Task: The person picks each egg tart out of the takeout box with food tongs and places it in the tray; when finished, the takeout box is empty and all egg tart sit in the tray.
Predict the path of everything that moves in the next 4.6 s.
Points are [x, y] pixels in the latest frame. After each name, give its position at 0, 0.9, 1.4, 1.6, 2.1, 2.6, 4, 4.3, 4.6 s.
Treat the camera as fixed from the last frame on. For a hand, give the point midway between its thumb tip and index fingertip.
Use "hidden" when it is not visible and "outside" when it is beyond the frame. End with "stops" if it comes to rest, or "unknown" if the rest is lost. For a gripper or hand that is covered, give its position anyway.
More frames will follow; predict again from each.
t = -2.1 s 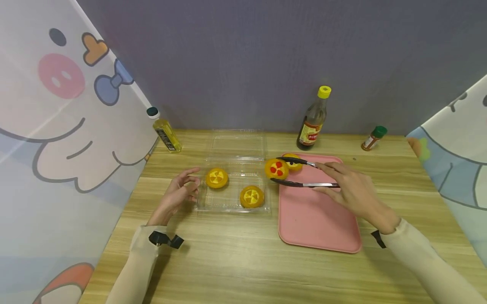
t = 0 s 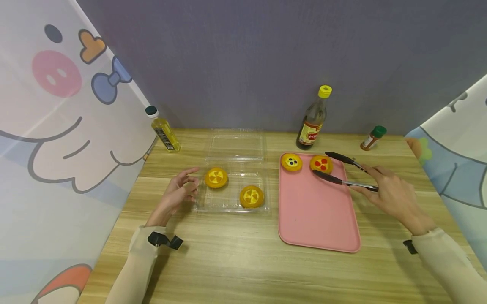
black-tipped metal food tongs: [349, 172] [329, 174] [299, 174] [290, 174] [271, 176] [261, 178] [246, 178] stops
right hand: [362, 179] [341, 180] [311, 180] [301, 179] [278, 181] [263, 181] [245, 181] stops

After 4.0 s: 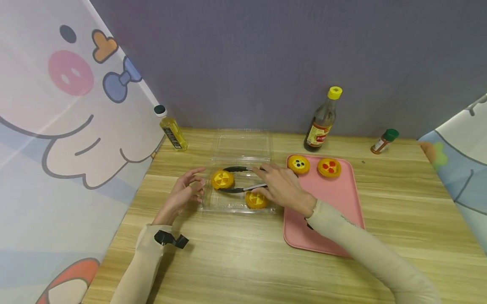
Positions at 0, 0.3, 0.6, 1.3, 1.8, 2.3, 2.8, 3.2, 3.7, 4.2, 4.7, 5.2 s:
black-tipped metal food tongs: [252, 179] [255, 182] [253, 181] [249, 182] [254, 181] [266, 180] [281, 179] [298, 180] [316, 184] [323, 189] stops
egg tart with yellow topping: [223, 180] [225, 183] [226, 183] [225, 184] [229, 181] [239, 179] [256, 175] [273, 175] [290, 178] [297, 183] [297, 186] [295, 187]
right hand: [251, 182] [254, 185] [251, 184] [248, 184] [252, 184] [267, 184] [288, 185] [307, 188] [327, 193] [334, 199] stops

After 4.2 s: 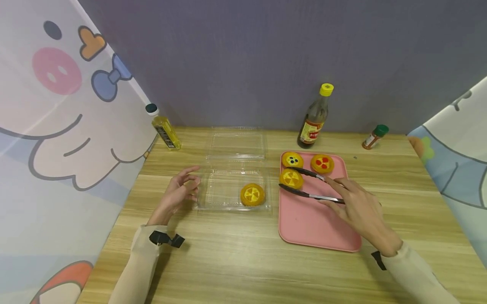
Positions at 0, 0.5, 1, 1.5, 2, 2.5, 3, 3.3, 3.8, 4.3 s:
black-tipped metal food tongs: [317, 185] [316, 188] [316, 187] [311, 182] [295, 181] [284, 185] [277, 186] [273, 182] stops
egg tart with yellow topping: [253, 194] [253, 194] [253, 194] [253, 194] [253, 194] [253, 194] [251, 194] [247, 189] stops
right hand: [327, 194] [326, 198] [327, 196] [324, 190] [303, 186] [288, 188] [282, 188] [277, 184] stops

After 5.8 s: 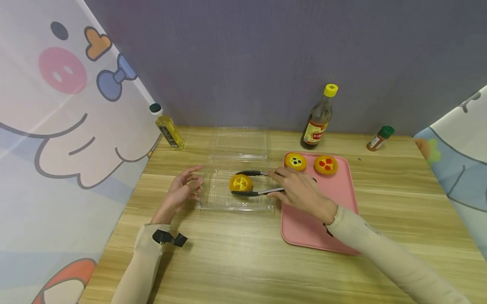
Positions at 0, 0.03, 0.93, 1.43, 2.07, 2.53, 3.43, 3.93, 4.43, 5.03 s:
black-tipped metal food tongs: [266, 183] [266, 183] [274, 183] [291, 179] [320, 181] [339, 183] [350, 197] [350, 197] [363, 190] [385, 183]
egg tart with yellow topping: [241, 185] [241, 185] [246, 180] [263, 174] [290, 173] [310, 173] [322, 187] stops
right hand: [267, 186] [266, 186] [279, 186] [298, 187] [329, 188] [353, 193] [365, 208] [364, 209] [376, 201] [397, 192]

